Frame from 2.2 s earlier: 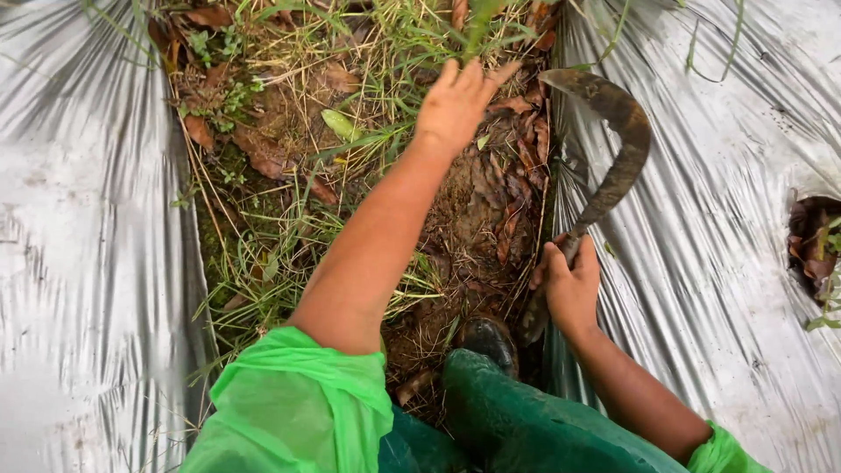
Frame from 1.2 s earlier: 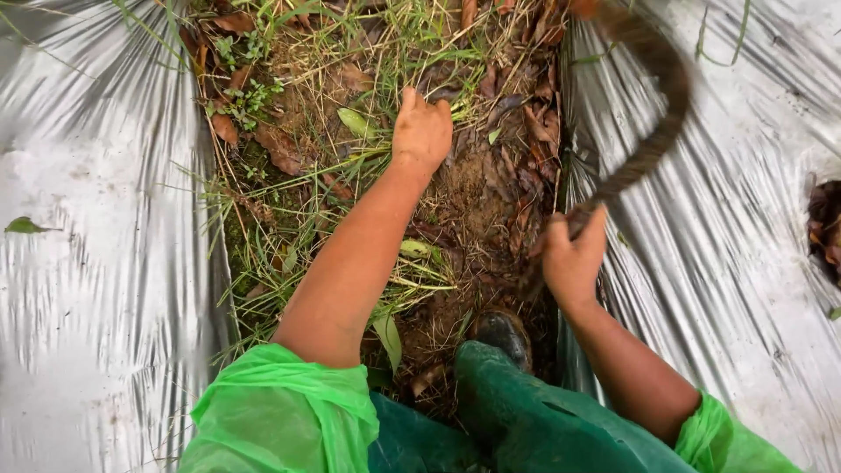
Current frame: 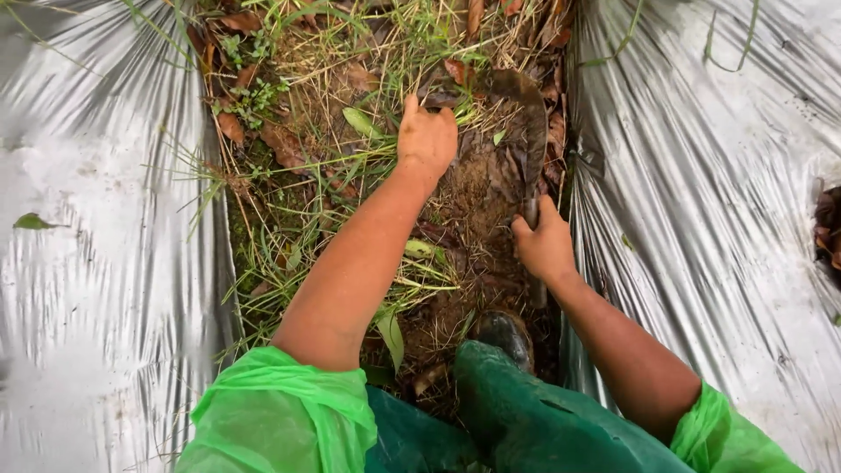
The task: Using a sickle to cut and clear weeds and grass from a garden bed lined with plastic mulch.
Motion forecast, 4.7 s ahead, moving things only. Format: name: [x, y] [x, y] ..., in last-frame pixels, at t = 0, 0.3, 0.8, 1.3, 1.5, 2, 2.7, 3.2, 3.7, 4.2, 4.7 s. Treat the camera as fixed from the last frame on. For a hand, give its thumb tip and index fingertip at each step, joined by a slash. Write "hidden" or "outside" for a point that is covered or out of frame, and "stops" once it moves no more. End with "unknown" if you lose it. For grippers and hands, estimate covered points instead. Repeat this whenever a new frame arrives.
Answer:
curved metal sickle: [535, 151] [548, 173] [688, 176] [667, 124] [560, 138] [645, 134] [661, 115] [550, 136] [581, 65] [537, 57] [513, 101]
bunch of green weeds and grass: [414, 121] [416, 123] [408, 114] [393, 115] [388, 115] [386, 113] [400, 115] [413, 119] [373, 57] [376, 88] [377, 116]
left hand: [438, 129]/[438, 135] [441, 129]/[440, 135] [429, 118]/[425, 125] [413, 129]/[406, 134] [405, 131]/[404, 138] [404, 130]/[406, 134] [424, 123]/[426, 119] [434, 121]/[434, 116] [393, 81]/[406, 19] [393, 99]/[387, 93] [393, 128]/[394, 131]
right hand: [522, 219]/[526, 218] [520, 247]/[523, 245] [549, 227]/[558, 225] [542, 192]/[551, 190] [520, 208]/[522, 202] [527, 197]/[540, 186] [540, 185]/[550, 178] [521, 206]/[524, 203] [521, 152]/[526, 146] [495, 150]/[497, 134] [476, 188]/[483, 175]

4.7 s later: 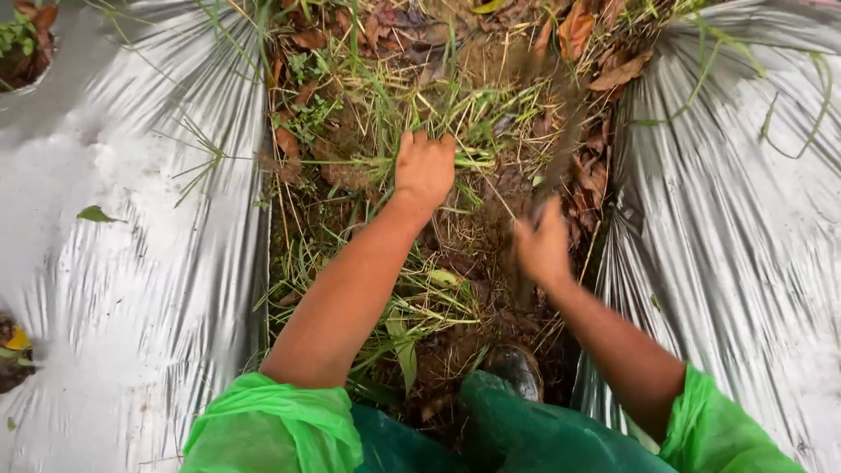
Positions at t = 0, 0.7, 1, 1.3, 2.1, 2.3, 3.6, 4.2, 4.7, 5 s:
curved metal sickle: [565, 147] [551, 235] [546, 221] [564, 179] [506, 58] [455, 126] [421, 97] [425, 110] [474, 76] [464, 75]
bunch of green weeds and grass: [427, 142] [418, 175] [394, 216] [375, 229] [375, 223] [378, 223] [366, 231] stops
left hand: [440, 155]/[441, 158] [423, 188]/[431, 188] [393, 223]/[400, 221] [375, 231]/[383, 228] [375, 234]/[385, 229] [379, 234]/[385, 227] [366, 244]/[374, 235] [357, 255]/[373, 233] [353, 258]/[369, 232] [359, 250]/[372, 236]
right hand: [515, 225]/[523, 214] [516, 299]/[513, 293] [522, 283]/[519, 289] [530, 256]/[529, 261] [493, 161]/[486, 164] [484, 193]/[475, 185] [454, 179]/[460, 168] [454, 186]/[453, 176] [468, 166]/[472, 164] [461, 171]/[467, 162]

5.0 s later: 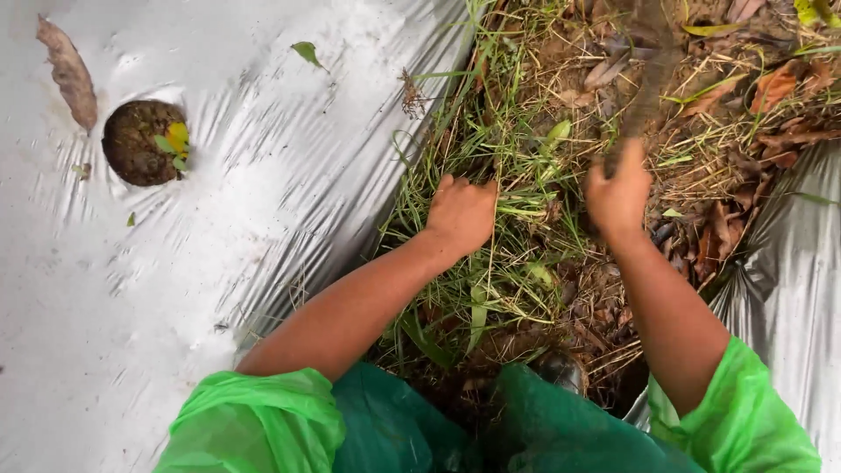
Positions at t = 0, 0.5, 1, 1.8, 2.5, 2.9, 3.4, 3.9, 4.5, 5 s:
curved metal sickle: [653, 79] [584, 96] [621, 301] [668, 310] [600, 290] [785, 217] [718, 239] [635, 259] [741, 196] [692, 218]
bunch of green weeds and grass: [484, 194] [479, 220] [475, 226] [500, 226] [505, 209] [509, 215] stops
left hand: [475, 206]/[488, 198] [478, 236]/[485, 232] [479, 229]/[494, 207] [496, 259]/[538, 227] [512, 218]/[522, 195] [519, 224]/[525, 208] [511, 220]/[509, 220] stops
right hand: [597, 171]/[609, 164] [582, 197]/[592, 191] [603, 371]/[618, 356] [615, 380]/[633, 377] [571, 349]/[593, 333] [691, 255]/[694, 255] [635, 294]/[629, 296] [601, 317]/[599, 319] [667, 256]/[667, 252] [645, 280]/[640, 278]

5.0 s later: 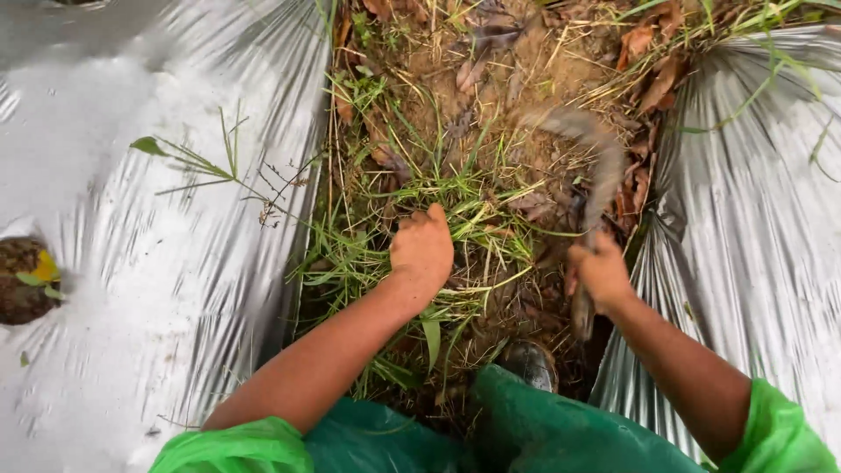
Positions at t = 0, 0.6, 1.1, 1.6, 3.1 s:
curved metal sickle: [605, 181] [626, 152] [680, 162] [587, 192] [609, 159]
right hand: [580, 252]/[575, 251] [590, 217]/[587, 216] [587, 234]/[595, 230] [560, 267]/[558, 264] [560, 251]/[561, 246]

